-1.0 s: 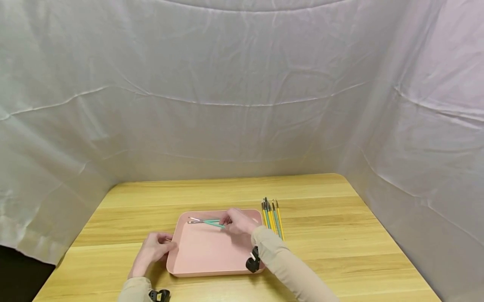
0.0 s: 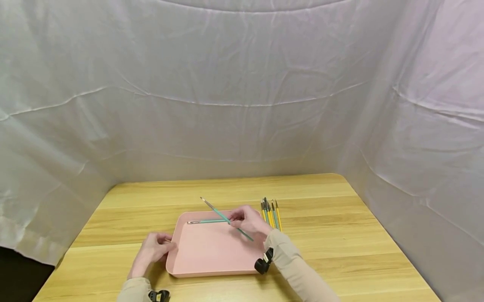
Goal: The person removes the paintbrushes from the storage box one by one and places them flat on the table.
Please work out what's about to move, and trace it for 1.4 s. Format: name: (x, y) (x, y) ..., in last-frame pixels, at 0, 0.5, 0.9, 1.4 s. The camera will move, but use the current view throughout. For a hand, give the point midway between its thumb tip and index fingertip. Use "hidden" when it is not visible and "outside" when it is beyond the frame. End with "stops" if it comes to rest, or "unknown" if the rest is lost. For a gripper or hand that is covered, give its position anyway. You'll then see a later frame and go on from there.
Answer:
teal paintbrush: (227, 219) (235, 213) (247, 210) (260, 208)
right hand: (231, 224) (237, 217) (247, 211) (261, 209)

